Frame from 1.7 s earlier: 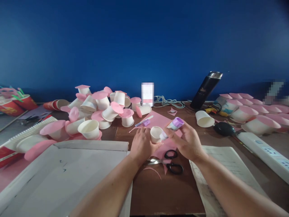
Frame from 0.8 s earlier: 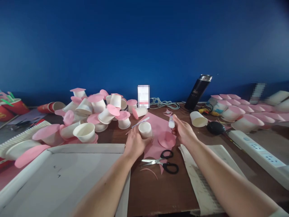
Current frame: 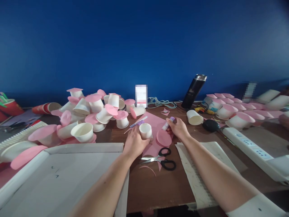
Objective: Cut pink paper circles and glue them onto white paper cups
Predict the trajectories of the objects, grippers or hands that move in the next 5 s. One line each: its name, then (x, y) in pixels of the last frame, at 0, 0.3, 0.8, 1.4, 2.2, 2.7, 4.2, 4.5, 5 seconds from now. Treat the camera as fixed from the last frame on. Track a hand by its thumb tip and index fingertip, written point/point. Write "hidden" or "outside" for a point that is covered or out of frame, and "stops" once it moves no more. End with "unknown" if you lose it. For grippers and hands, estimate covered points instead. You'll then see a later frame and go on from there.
white paper cup: (145, 131) (146, 131) (147, 131) (151, 133) (154, 137) stops
pink paper circle: (164, 138) (164, 138) (165, 137) (171, 122) (153, 125) (155, 125) (152, 130) stops
purple and white glue tube: (168, 124) (165, 120) (149, 109) stops
left hand: (151, 139)/(143, 126) (151, 138)/(143, 127) (151, 139)/(143, 128) (158, 144)/(145, 123) (144, 124)/(145, 133) (148, 127)/(146, 132) stops
right hand: (166, 119)/(168, 122) (165, 120)/(172, 116) (164, 133)/(164, 130) (166, 120)/(167, 120) (160, 130)/(157, 128) (163, 121)/(162, 127) (157, 125)/(160, 131) stops

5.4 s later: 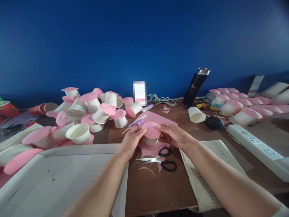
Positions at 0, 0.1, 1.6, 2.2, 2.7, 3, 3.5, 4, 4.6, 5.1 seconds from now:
left hand: (146, 129)/(144, 134) (146, 129)/(144, 134) (146, 125)/(142, 125) (149, 130)/(143, 121) (149, 132)/(149, 123) stops
right hand: (156, 126)/(157, 129) (156, 126)/(157, 128) (155, 128)/(155, 117) (151, 132)/(153, 118) (151, 133)/(149, 122) stops

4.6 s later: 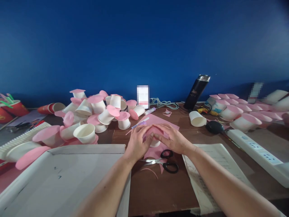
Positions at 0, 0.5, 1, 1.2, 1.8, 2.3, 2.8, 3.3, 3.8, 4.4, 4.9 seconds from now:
left hand: (153, 133)/(152, 125) (153, 134)/(152, 125) (153, 134)/(150, 125) (153, 133)/(151, 125) (153, 135)/(151, 126) (153, 134)/(151, 126) (153, 135)/(152, 125) (152, 135)/(152, 125) (152, 135)/(152, 124) (146, 130)/(146, 119) (143, 129)/(143, 119)
right hand: (155, 135)/(152, 125) (155, 136)/(152, 125) (155, 136)/(151, 126) (155, 136)/(152, 126) (155, 136)/(152, 126) (155, 136)/(151, 126) (156, 136)/(152, 125) (156, 136)/(154, 124) (157, 135)/(155, 123) (171, 121)/(168, 111) (148, 144)/(146, 125)

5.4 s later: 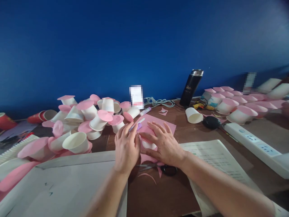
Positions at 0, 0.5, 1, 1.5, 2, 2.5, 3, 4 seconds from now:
white paper cup: (149, 145) (149, 145) (150, 146) (150, 147) (150, 147) (150, 146) (150, 144) (144, 131)
pink paper circle: (147, 134) (148, 133) (150, 134) (150, 135) (149, 135) (149, 135) (150, 135) (144, 121)
left hand: (137, 134)/(139, 123) (136, 136)/(144, 126) (147, 138)/(146, 125) (148, 139)/(147, 127) (149, 139)/(147, 126) (149, 139)/(147, 127) (151, 141)/(141, 124) (150, 139)/(145, 128)
right hand: (142, 152)/(140, 134) (143, 151)/(142, 134) (149, 143)/(149, 124) (148, 142)/(148, 127) (147, 144)/(149, 124) (147, 144)/(151, 124) (151, 148)/(156, 118) (152, 136)/(155, 116)

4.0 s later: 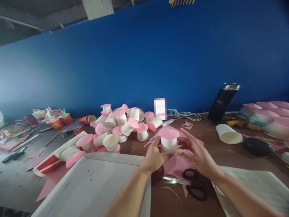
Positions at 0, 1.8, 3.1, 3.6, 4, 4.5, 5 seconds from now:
white paper cup: (169, 142) (165, 138) hidden (101, 95) (105, 99) (114, 100) (112, 105)
pink paper circle: (169, 132) (157, 129) hidden (97, 90) (102, 94) (111, 95) (109, 100)
left hand: (176, 151)/(169, 139) (167, 144)/(163, 132) unknown
right hand: (178, 149)/(180, 129) (172, 152)/(169, 149) (173, 149)/(170, 150) (173, 148)/(170, 150) unknown

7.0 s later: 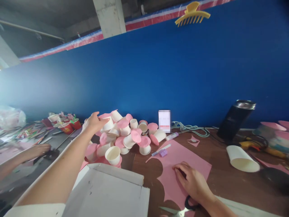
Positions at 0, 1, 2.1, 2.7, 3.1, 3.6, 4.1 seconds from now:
white paper cup: (116, 116) (116, 116) (134, 123) (133, 118) (135, 115) (134, 121) (133, 119)
pink paper circle: (113, 112) (113, 112) hidden hidden hidden (132, 114) (133, 114)

